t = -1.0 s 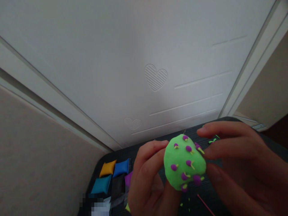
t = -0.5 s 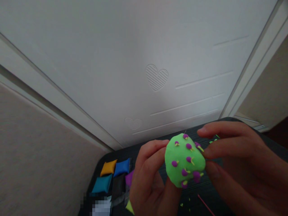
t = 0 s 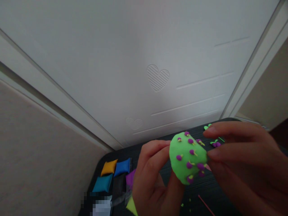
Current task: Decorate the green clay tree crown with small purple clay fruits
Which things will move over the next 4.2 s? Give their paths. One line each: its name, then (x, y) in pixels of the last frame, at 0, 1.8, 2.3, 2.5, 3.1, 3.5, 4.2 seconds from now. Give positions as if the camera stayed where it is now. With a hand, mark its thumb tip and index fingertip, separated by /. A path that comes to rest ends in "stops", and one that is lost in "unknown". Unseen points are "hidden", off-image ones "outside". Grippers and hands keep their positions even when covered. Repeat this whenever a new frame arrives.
green clay tree with purple fruits: (188, 158) (186, 146) (180, 147) (178, 147) (181, 149) (185, 156) (186, 156)
left hand: (183, 165)/(179, 151) (178, 161)/(176, 146) (171, 158)/(172, 145) (167, 156)/(169, 144) (171, 158)/(173, 146) (178, 165)/(177, 150) (178, 166)/(180, 149)

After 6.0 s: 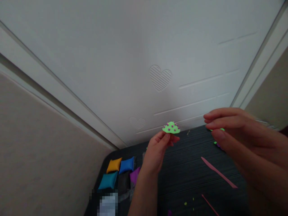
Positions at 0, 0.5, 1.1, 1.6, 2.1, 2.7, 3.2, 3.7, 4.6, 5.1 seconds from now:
green clay tree with purple fruits: (171, 128) (175, 140) (175, 146) (173, 141) (169, 137) (176, 153) (177, 155) (179, 156) stops
left hand: (170, 134)/(176, 132) (173, 146)/(177, 136) (172, 153)/(176, 142) (172, 148)/(174, 136) (172, 144)/(168, 132) (178, 158)/(175, 150) (178, 159)/(177, 157) (179, 161)/(179, 159) (182, 163)/(178, 161) (182, 163)/(178, 160)
right hand: (214, 137)/(210, 132) (204, 141)/(187, 130) (199, 155)/(182, 138) (200, 155)/(186, 132) outside (279, 111)/(267, 109) (244, 114)/(239, 113) (235, 117)/(233, 114) (231, 108)/(234, 110) (232, 108)/(236, 110)

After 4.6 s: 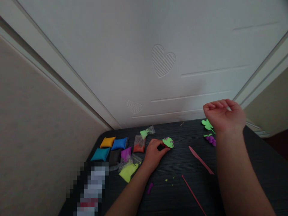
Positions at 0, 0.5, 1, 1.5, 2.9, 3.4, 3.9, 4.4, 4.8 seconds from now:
small purple clay strip: (150, 188) (150, 188) (150, 188) (150, 188) (154, 182) (162, 174) (163, 180) stops
left hand: (169, 149)/(166, 147) (169, 149)/(167, 146) (170, 150)/(168, 148) (171, 150)/(168, 149) (156, 182)/(157, 181) (161, 172)/(166, 173) (164, 175)/(163, 184) (166, 184)/(163, 183) (166, 190)/(162, 184)
right hand: (227, 103)/(230, 106) (229, 103)/(232, 106) (227, 103)/(230, 106) (228, 104)/(232, 105) (209, 132)/(215, 138) (172, 160)/(169, 155) (170, 183)/(164, 178) (173, 181)/(167, 175) (170, 191)/(163, 177)

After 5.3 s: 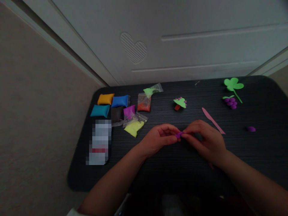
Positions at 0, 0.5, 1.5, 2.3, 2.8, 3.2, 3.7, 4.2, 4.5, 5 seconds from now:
small purple clay strip: (179, 136) (176, 134) (179, 132) (171, 126) (171, 124) (172, 125) (170, 124) (169, 126) (168, 123) (167, 125)
left hand: (178, 140)/(180, 133) (177, 137)/(174, 134) (181, 143)/(182, 128) (173, 129)/(171, 124) (170, 126)/(176, 120) (172, 128)/(173, 125) (172, 127)/(174, 119) (173, 129)/(169, 126) (171, 126)/(171, 125) (172, 128)/(166, 125)
right hand: (184, 137)/(183, 135) (181, 142)/(177, 134) (182, 133)/(181, 136) (217, 135)/(215, 130) (214, 136)/(212, 132) (212, 133)/(211, 130) (211, 131)/(211, 129) (209, 129)/(209, 129) (208, 129)/(208, 129) (205, 128)/(204, 129)

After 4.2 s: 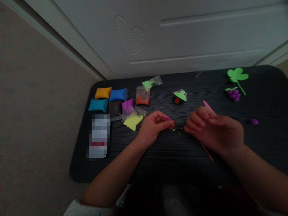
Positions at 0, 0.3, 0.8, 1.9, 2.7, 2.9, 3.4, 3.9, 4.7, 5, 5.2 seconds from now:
small purple clay strip: (169, 119) (167, 116) (166, 118) (171, 118) (176, 125) (177, 126) (173, 125) (172, 127) (171, 130) stops
left hand: (173, 122)/(168, 119) (171, 119)/(170, 118) (172, 121)/(166, 118) (172, 120)/(174, 115) (177, 126)/(181, 127) (179, 130)/(180, 127) (174, 123)/(179, 124) (174, 125)/(174, 124) (175, 126)/(171, 124) (173, 123)/(172, 122) (174, 123)/(171, 122)
right hand: (210, 120)/(210, 121) (209, 120)/(209, 120) (205, 120)/(205, 120) (184, 125)/(180, 123) (181, 129)/(178, 125) (181, 130)/(179, 128) (184, 129)/(177, 125) (184, 129)/(177, 126) (184, 129)/(177, 125) (183, 130)/(177, 126) (179, 135)/(175, 129)

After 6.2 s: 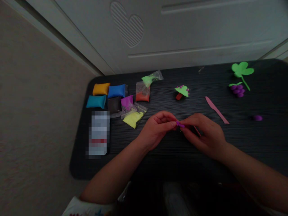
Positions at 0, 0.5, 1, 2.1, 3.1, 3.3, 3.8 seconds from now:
left hand: (176, 124)/(175, 120) (176, 121)/(181, 120) (175, 121)/(177, 122) (180, 128)/(180, 128) (178, 123)/(179, 124) (178, 124)/(178, 125) (174, 120)/(174, 121)
right hand: (184, 132)/(180, 125) (185, 130)/(181, 123) (186, 130)/(179, 121) (184, 131)/(180, 128) (183, 128)/(177, 123) (182, 128)/(178, 125) (194, 118)/(190, 113)

